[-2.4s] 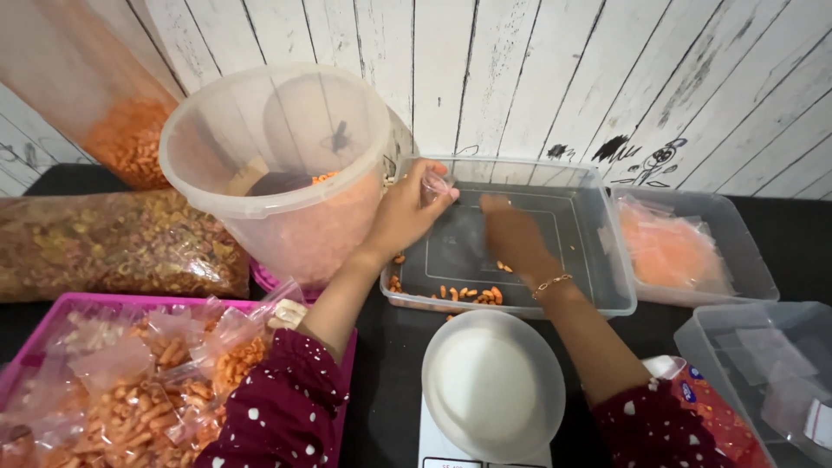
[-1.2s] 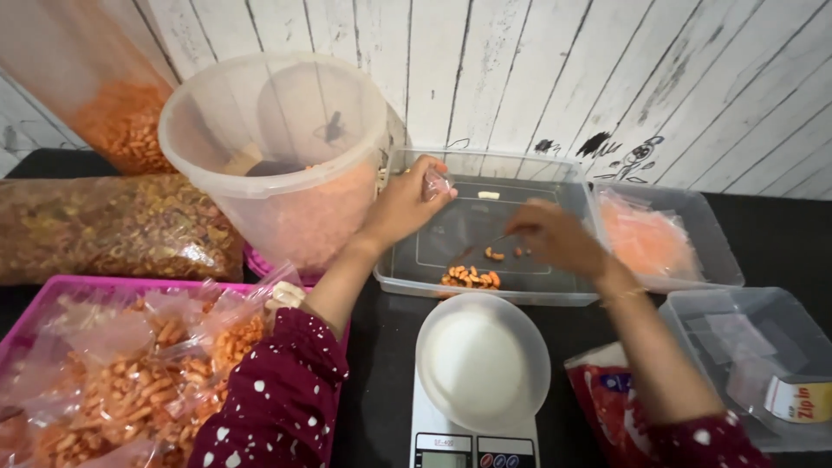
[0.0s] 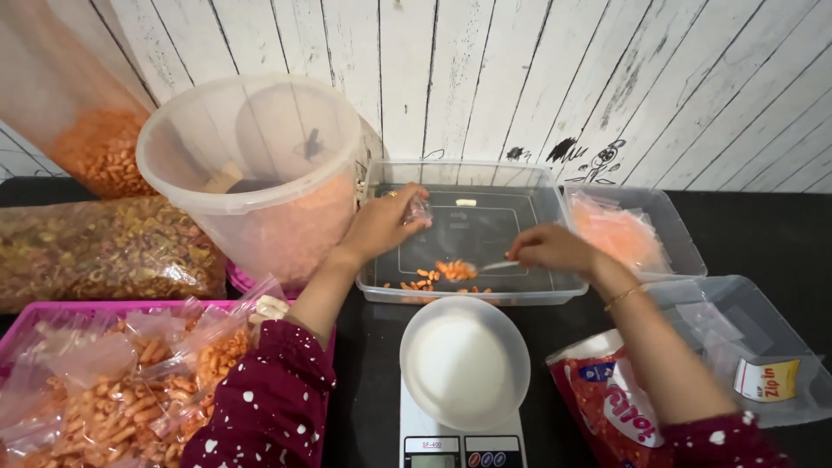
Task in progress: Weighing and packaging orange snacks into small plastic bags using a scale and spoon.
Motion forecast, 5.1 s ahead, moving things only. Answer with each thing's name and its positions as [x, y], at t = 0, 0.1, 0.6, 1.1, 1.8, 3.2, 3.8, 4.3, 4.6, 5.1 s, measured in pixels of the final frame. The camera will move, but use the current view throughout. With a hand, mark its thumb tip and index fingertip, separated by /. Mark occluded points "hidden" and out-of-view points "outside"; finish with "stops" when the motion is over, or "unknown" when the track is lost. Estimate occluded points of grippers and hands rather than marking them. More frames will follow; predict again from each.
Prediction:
metal spoon: [494, 266] [501, 249] [457, 203] [435, 199] [442, 280] [462, 173] [415, 276] [469, 249] [474, 281] [529, 262]
small clear zip bag: [416, 212] [415, 213] [425, 214] [418, 207] [404, 205] [408, 205] [400, 199] [401, 202] stops
left hand: [421, 228]/[425, 197] [421, 230]/[424, 199] [438, 234]/[435, 198] [441, 217]/[430, 194] [427, 205]/[418, 187] [428, 210]/[416, 189] [422, 203]/[410, 184] [419, 205]/[410, 185] [425, 210]/[413, 188] [427, 212]/[417, 190]
right hand: [516, 257]/[507, 260] [527, 240]/[520, 244] [474, 187]/[480, 195] [461, 173]/[454, 188] [470, 281]/[464, 276] [490, 177]/[494, 172] [437, 271]/[435, 269] [495, 247]/[491, 242] [499, 275]/[496, 275] [559, 258]/[551, 253]

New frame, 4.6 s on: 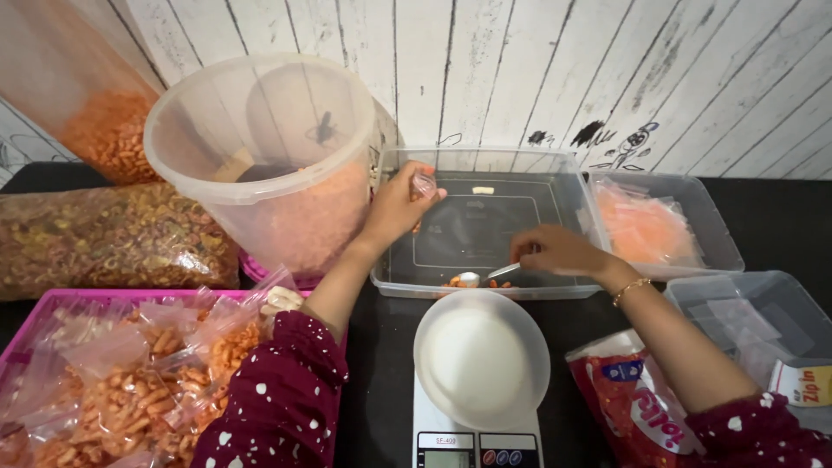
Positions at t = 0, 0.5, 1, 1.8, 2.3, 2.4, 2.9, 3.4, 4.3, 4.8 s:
metal spoon: [495, 273] [554, 253] [535, 268] [479, 188] [468, 176] [473, 178] [540, 266] [499, 254] [516, 206] [486, 187]
small clear zip bag: [421, 192] [425, 196] [426, 200] [446, 209] [435, 211] [434, 213] [434, 204] [431, 208] [433, 212] [438, 210]
left hand: [444, 199]/[433, 175] [446, 201]/[436, 178] [445, 213]/[438, 183] [458, 228]/[452, 198] [461, 217]/[449, 185] [459, 216]/[448, 184] [446, 217]/[437, 195] [458, 217]/[434, 201] [456, 228]/[435, 206] [462, 228]/[443, 201]
right hand: [522, 267]/[518, 267] [585, 250]/[577, 245] [565, 263]/[559, 263] [507, 171]/[515, 182] [492, 180]/[490, 165] [503, 173]/[497, 163] [569, 263]/[566, 260] [526, 254]/[529, 257] [546, 199]/[559, 207] [523, 175]/[528, 184]

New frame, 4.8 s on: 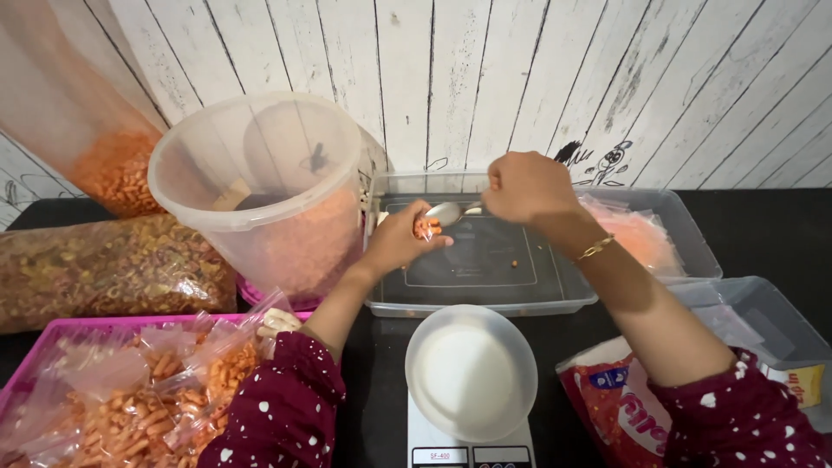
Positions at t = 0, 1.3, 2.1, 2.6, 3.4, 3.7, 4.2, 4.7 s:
metal spoon: [469, 207] [469, 286] [469, 286] [469, 286] [469, 286] hidden hidden hidden
small clear zip bag: [426, 230] [448, 230] [485, 344] [485, 352] [487, 351] [481, 357] [463, 348] [100, 431]
left hand: [450, 246]/[432, 222] [469, 250]/[461, 211] [455, 287]/[458, 267] [437, 298]/[438, 285] [437, 305]/[439, 292] [461, 330]/[464, 311] [463, 314]/[456, 305] [77, 382]/[87, 383]
right hand: [503, 195]/[507, 203] [498, 252]/[494, 250] [501, 323]/[498, 298] [535, 283]/[528, 277] [514, 314]/[516, 306] [500, 318]/[492, 308] [489, 302]/[487, 284] [434, 394]/[414, 350]

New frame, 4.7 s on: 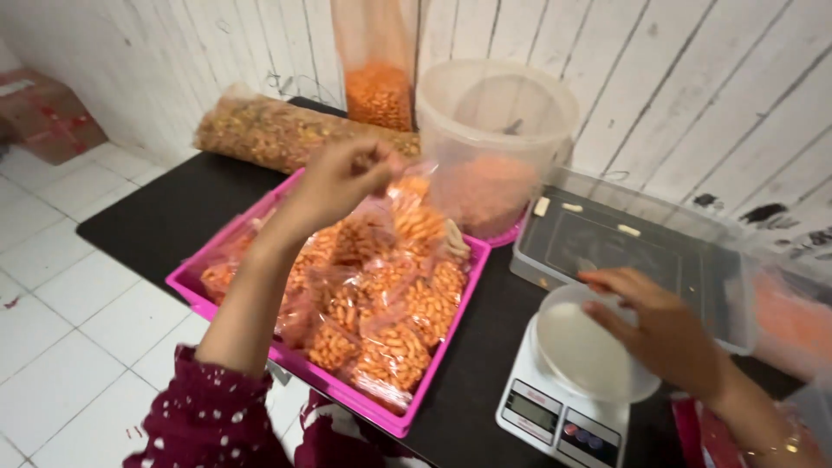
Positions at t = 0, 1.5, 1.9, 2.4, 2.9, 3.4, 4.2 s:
metal spoon: hidden [610, 280] [623, 271] [631, 258] [640, 243] [648, 239] [674, 224]
large translucent plastic bucket: [491, 149] [564, 115] [612, 120] [602, 122] [594, 136] [597, 137] [628, 114]
left hand: [399, 168]/[397, 174] [604, 69]/[585, 56] [657, 123]/[644, 104] [665, 146]/[657, 129] [673, 174]/[673, 154] [677, 183]/[677, 159] [694, 186]/[694, 171]
right hand: [590, 313]/[582, 277] [624, 288]/[626, 290] [635, 285]/[635, 290] [688, 249]/[690, 251] [647, 254]/[631, 241] [665, 252]/[649, 249] [688, 241]/[675, 227]

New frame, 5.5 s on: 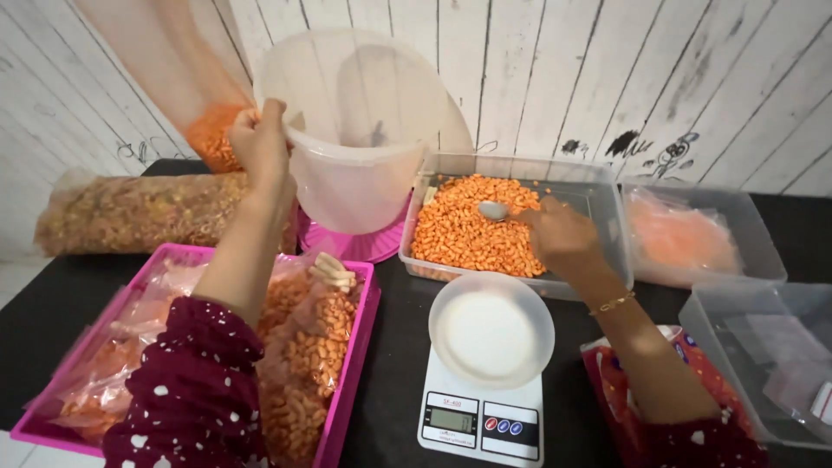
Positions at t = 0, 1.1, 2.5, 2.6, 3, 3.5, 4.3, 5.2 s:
metal spoon: [517, 216] [676, 149] [702, 169] [681, 171] [606, 179] [531, 186] [492, 228] [537, 192]
large translucent plastic bucket: [351, 137] [336, 157] stops
small clear zip bag: hidden hidden [506, 172] [493, 173] [490, 200] [498, 181] [480, 215] [476, 211]
left hand: [272, 105]/[272, 120] [575, 147]/[559, 144] [505, 153]/[508, 139] [484, 159]/[501, 134] [487, 193]/[484, 165] [496, 189]/[492, 185] [478, 199]/[462, 221] [488, 226]/[476, 198]
right hand: [541, 222]/[516, 209] [699, 172]/[680, 155] [715, 116]/[703, 131] [613, 124]/[596, 146] [516, 191]/[519, 182] [492, 196]/[498, 189] [489, 203]/[486, 207] [476, 220]/[478, 217]

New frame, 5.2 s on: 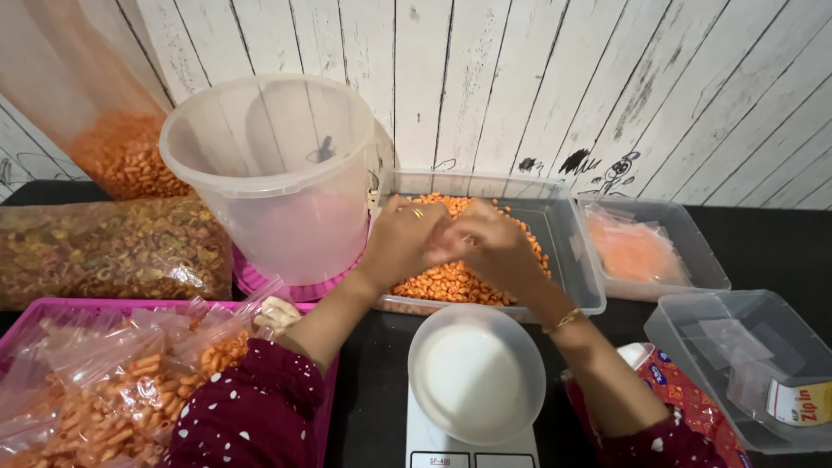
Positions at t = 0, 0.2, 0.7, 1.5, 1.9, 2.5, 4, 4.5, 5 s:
metal spoon: [508, 218] [518, 209] [508, 233] [470, 221] [460, 221] [501, 229] [485, 202] [490, 233] [506, 209]
small clear zip bag: [447, 239] [429, 228] [420, 229] [432, 240] [441, 243] [418, 225] [418, 224] [418, 226] [422, 231]
left hand: [459, 254]/[446, 225] [454, 250]/[426, 226] [449, 249]/[425, 234] [461, 260]/[427, 240] [464, 268]/[446, 243] [445, 247]/[419, 229] [446, 242]/[423, 226] [442, 242]/[423, 226] [446, 248]/[433, 232]
right hand: [449, 250]/[450, 247] [510, 186]/[501, 198] [512, 216]/[508, 230] [473, 204]/[472, 208] [453, 216]/[451, 213] [507, 207]/[503, 220] [506, 185]/[493, 193] [504, 215]/[496, 226] [534, 190]/[519, 198]

